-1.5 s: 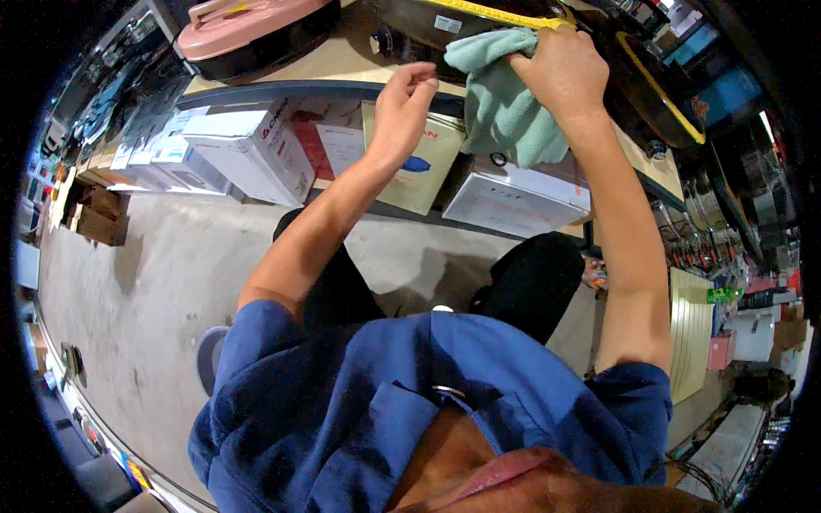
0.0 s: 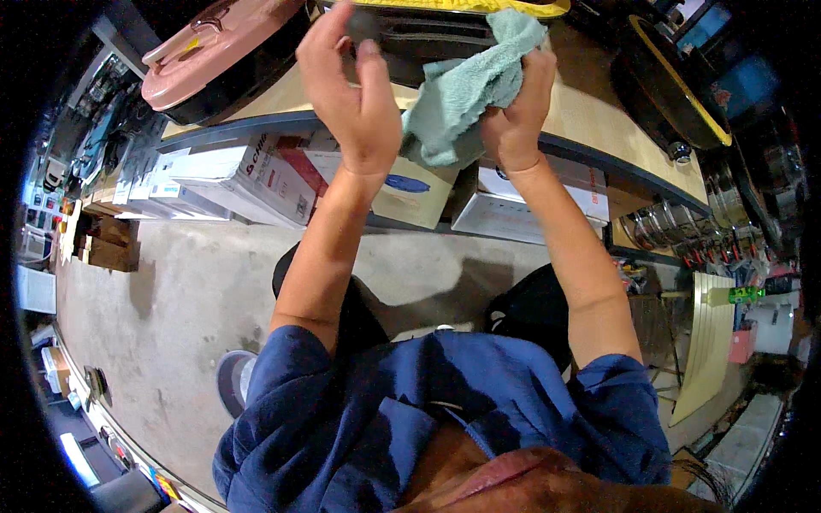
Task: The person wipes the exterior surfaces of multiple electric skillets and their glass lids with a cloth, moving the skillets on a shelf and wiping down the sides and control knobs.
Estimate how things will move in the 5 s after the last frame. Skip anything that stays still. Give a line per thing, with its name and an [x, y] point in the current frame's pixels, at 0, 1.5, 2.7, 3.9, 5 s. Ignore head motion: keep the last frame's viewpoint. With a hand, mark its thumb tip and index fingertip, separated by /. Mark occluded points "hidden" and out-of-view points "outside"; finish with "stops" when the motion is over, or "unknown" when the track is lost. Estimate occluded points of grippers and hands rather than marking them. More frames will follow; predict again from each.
green cleaning cloth: [464, 92] [451, 94] [425, 128] [472, 143] [455, 95]
black electric skillet with yellow rim: [430, 28] [423, 18] [446, 30] [460, 50] [442, 11]
left hand: [364, 43]/[342, 7] [359, 59]/[377, 32] [387, 55]/[387, 27] [420, 48]/[412, 29] [399, 39]/[399, 40]
right hand: [483, 78]/[501, 41] [465, 97]/[476, 47] [444, 128]/[446, 81] [482, 87]/[497, 72] [454, 101]/[479, 57]

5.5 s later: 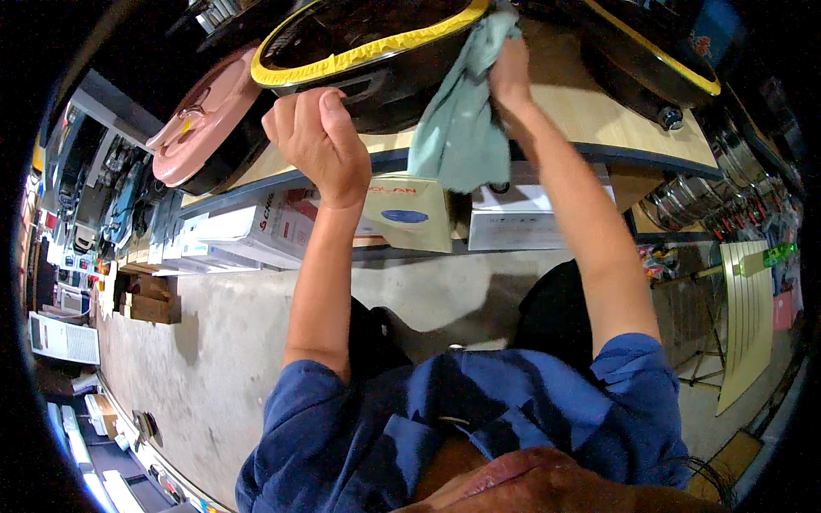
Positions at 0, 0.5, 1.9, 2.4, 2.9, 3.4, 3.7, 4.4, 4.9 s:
green cleaning cloth: [464, 122] [483, 107] [464, 144] [525, 123] [542, 123] [524, 121] [490, 82] [439, 105] [487, 113]
black electric skillet with yellow rim: [372, 58] [380, 65] [378, 49] [367, 48] [368, 50] [367, 43] [372, 39] [369, 47] [376, 63]
left hand: [329, 95]/[342, 95] [328, 96]/[341, 98] [320, 77]/[327, 78] [253, 101]/[272, 81] [243, 84]/[256, 66] [250, 64]/[260, 65] [250, 69]/[271, 60] stops
right hand: [488, 35]/[480, 25] [465, 21]/[454, 20] [493, 124]/[494, 89] [562, 91]/[562, 75] [573, 95]/[563, 77] [535, 94]/[530, 75] [513, 17]/[493, 19] [437, 90]/[441, 76] [484, 21]/[466, 25]

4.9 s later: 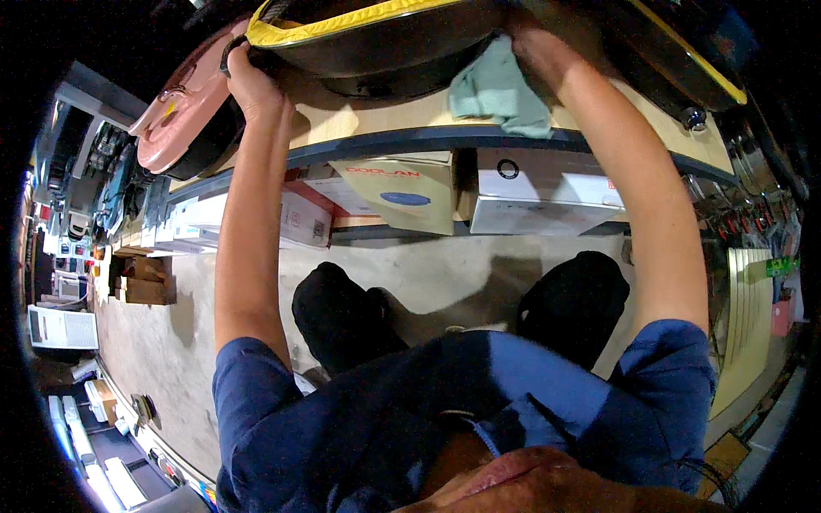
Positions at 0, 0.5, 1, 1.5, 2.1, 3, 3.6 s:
green cleaning cloth: [498, 92] [510, 68] [523, 121] [420, 134] [525, 141] [527, 42] [570, 80]
black electric skillet with yellow rim: [378, 35] [384, 39] [398, 46] [384, 30] [381, 22] [384, 36] [401, 13]
left hand: [243, 43]/[263, 32] [245, 42]/[267, 29] [248, 27]/[270, 20] [257, 33]/[274, 29] [238, 47]/[259, 39] [233, 55]/[258, 36] [271, 22]/[296, 11]
right hand: outside [475, 1]/[473, 6] [490, 53]/[503, 57] [457, 120]/[444, 103] [496, 85]/[484, 58] [544, 4]/outside [579, 48]/[583, 30]

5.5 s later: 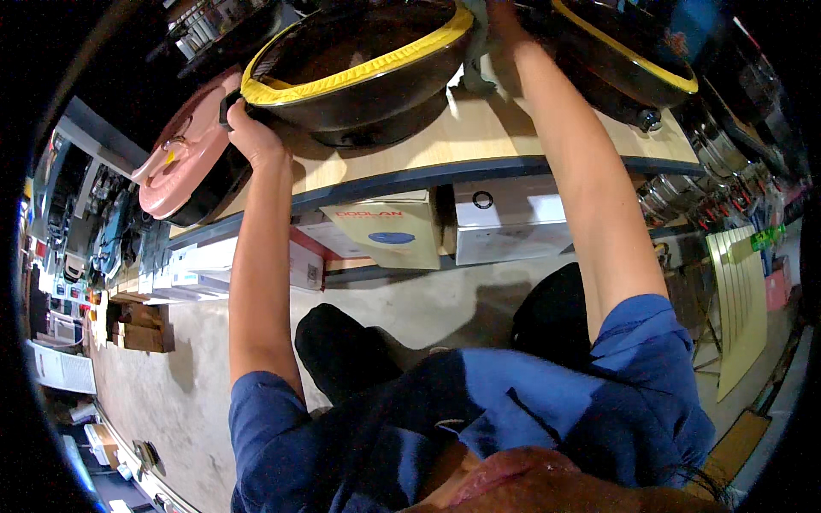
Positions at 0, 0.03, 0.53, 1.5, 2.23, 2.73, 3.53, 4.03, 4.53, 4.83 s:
green cleaning cloth: [477, 58] [477, 58] [455, 101] [458, 95] [517, 124] [492, 90] [516, 85] [460, 142] [414, 145] [324, 153]
black electric skillet with yellow rim: [359, 72] [359, 71] [353, 69] [349, 86] [357, 87] [359, 86] [363, 92] [378, 98] [375, 75] [378, 66]
left hand: [233, 102]/[253, 87] [234, 102]/[253, 87] [230, 102]/[253, 87] [226, 109]/[247, 89] [231, 97]/[247, 87] [229, 102]/[249, 85] [237, 99]/[254, 89] [245, 81]/[280, 71] [348, 125]/[299, 119] [359, 142]/[323, 124]
right hand: outside/[452, 3] outside/[453, 4] [460, 68]/[441, 75] [436, 67]/[440, 62] [497, 77]/[504, 59] [451, 64]/[445, 44] [493, 57]/[494, 44] [463, 138]/[461, 105] [410, 161]/[417, 124] [367, 178]/[330, 170]

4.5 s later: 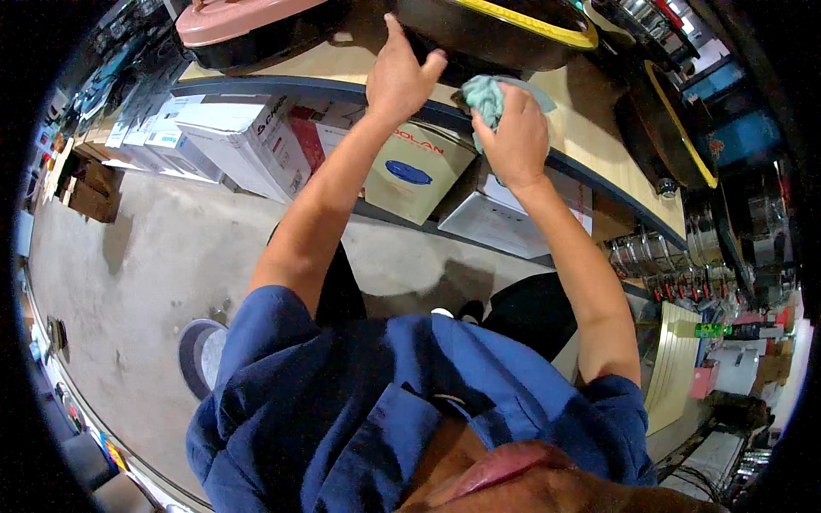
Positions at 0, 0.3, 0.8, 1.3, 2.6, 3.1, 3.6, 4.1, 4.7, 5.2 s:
green cleaning cloth: [488, 100] [430, 58] [563, 102] [520, 110] [585, 62] [585, 40] [584, 14] [582, 58] [518, 49] outside
black electric skillet with yellow rim: [494, 28] [506, 23] [500, 33] [478, 22] [466, 23] stops
left hand: [438, 52]/[390, 23] [438, 72]/[411, 39] [452, 68]/[400, 25] [451, 70]/[398, 29] [459, 72]/[405, 23] [458, 75]/[405, 25] [455, 72]/[403, 22] [447, 67]/[398, 21] [448, 68]/[401, 27] [453, 77]/[410, 32]
right hand: [475, 112]/[501, 86] [451, 101]/[432, 75] [574, 98]/[580, 72] [548, 82]/[524, 83] [575, 2]/outside outside outside [563, 8]/[563, 5] outside outside

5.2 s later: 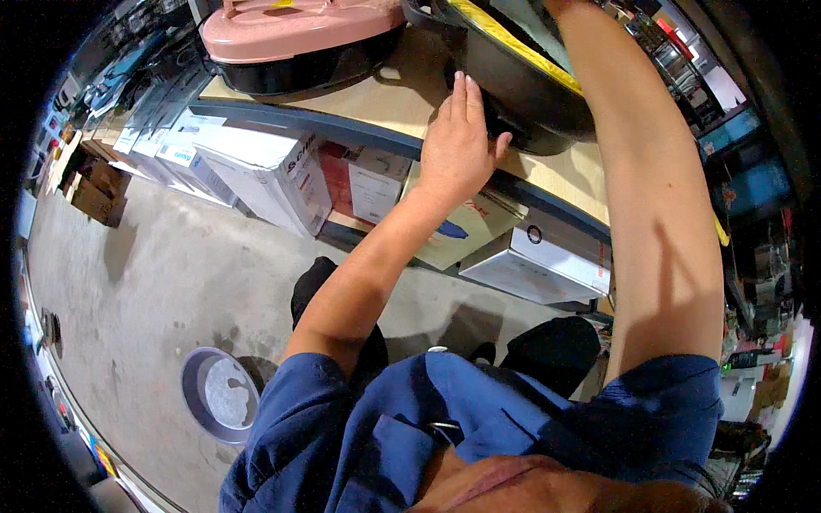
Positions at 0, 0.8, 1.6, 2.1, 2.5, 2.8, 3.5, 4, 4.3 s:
green cleaning cloth: [532, 23] [606, 120] [554, 159] [552, 195] [577, 229] [603, 229] [600, 219] [609, 228] [622, 231]
left hand: [504, 134]/[467, 80] [495, 133]/[465, 76] [502, 134]/[456, 71] [468, 104]/[437, 58] [447, 100]/[425, 51] [442, 97]/[420, 51] [456, 129]/[452, 97] [630, 196]/[651, 173] [647, 141]/[650, 123]
right hand: outside [616, 66]/[605, 41] [596, 133]/[606, 135] [549, 189]/[570, 174] [595, 211]/[609, 202] [622, 213]/[634, 210] [618, 209]/[633, 206] [616, 218]/[629, 217] [641, 222]/[643, 217]

